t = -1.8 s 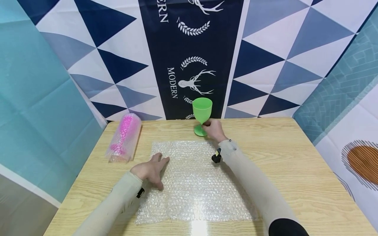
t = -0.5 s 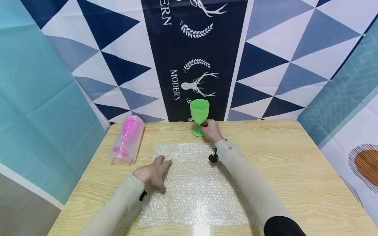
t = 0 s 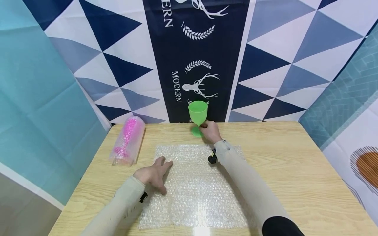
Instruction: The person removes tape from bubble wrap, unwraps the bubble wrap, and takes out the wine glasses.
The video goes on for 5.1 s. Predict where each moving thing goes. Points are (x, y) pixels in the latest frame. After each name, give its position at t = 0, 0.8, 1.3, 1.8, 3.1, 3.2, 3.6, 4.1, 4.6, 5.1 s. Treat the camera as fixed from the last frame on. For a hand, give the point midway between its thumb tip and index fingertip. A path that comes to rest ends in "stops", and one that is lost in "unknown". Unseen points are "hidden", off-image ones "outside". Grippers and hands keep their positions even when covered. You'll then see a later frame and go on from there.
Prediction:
left hand: (175, 177) (176, 178) (176, 178) (176, 178) (174, 180) (174, 180) (163, 175) (156, 191) (158, 194) (159, 194)
right hand: (205, 127) (204, 126) (208, 130) (220, 143) (260, 172) (261, 175) (264, 178) (259, 181) (254, 183) (255, 184)

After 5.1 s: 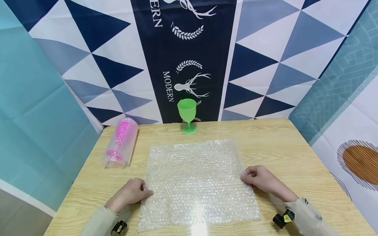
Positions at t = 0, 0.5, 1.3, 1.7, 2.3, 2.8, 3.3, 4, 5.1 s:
clear bubble wrap sheet: (196, 182) (197, 180) (199, 181) (200, 182) (209, 178) (217, 175) (223, 173) (232, 169) (243, 167)
left hand: (154, 194) (154, 193) (155, 193) (159, 194) (166, 190) (175, 189) (182, 187) (190, 183) (200, 177)
right hand: (248, 180) (250, 179) (252, 179) (252, 179) (260, 174) (269, 172) (274, 169) (283, 166) (299, 170)

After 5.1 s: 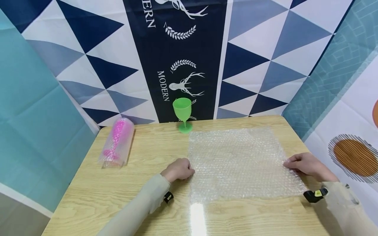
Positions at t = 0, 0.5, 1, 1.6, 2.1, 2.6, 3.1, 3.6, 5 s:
clear bubble wrap sheet: (239, 163) (241, 156) (241, 156) (241, 155) (244, 153) (251, 150) (257, 148) (258, 146) (256, 144)
left hand: (196, 174) (200, 167) (204, 159) (218, 170) (221, 171) (228, 167) (233, 163) (235, 159) (234, 156)
right hand: (292, 164) (294, 159) (297, 148) (272, 158) (275, 160) (281, 157) (287, 155) (286, 151) (283, 149)

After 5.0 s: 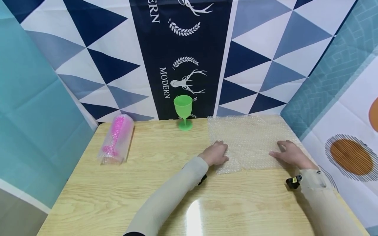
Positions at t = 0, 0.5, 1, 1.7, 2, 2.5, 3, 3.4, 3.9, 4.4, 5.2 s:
left hand: (234, 154) (238, 159) (229, 155) (209, 154) (197, 158) (177, 167) (169, 169) (169, 170) (157, 166) (143, 158) (122, 150)
right hand: (281, 147) (279, 147) (263, 145) (244, 151) (238, 158) (238, 162) (229, 166) (223, 169) (217, 173) (210, 174) (209, 178)

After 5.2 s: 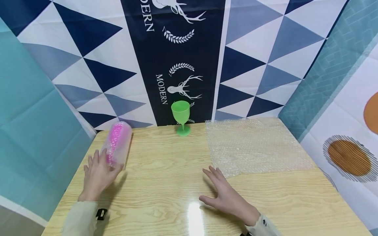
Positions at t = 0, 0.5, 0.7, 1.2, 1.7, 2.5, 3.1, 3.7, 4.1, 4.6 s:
pink wine glass in bubble wrap: (115, 146) (116, 145) (115, 145) (116, 145) (124, 148) (138, 157) (146, 160) (153, 160) (158, 161) (165, 164)
left hand: (120, 157) (119, 155) (118, 155) (118, 156) (124, 161) (136, 169) (148, 174) (157, 175) (163, 177) (170, 180)
right hand: (207, 183) (210, 184) (213, 184) (221, 176) (217, 175) (211, 169) (208, 163) (196, 156) (188, 157) (181, 163)

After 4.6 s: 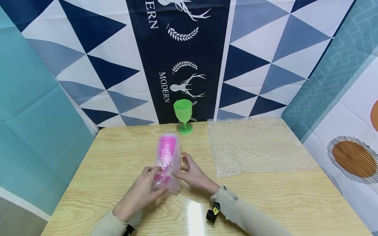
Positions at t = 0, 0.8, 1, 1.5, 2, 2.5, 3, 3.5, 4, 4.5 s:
pink wine glass in bubble wrap: (168, 162) (170, 164) (169, 164) (168, 164) (169, 163) (169, 164) (175, 169) (181, 175) stops
left hand: (172, 178) (172, 177) (167, 166) (161, 148) (166, 149) (172, 154) (177, 158) (183, 163) (189, 164) (191, 166)
right hand: (183, 162) (184, 164) (183, 163) (183, 164) (183, 163) (184, 164) (190, 169) (196, 175) (199, 177) (198, 173)

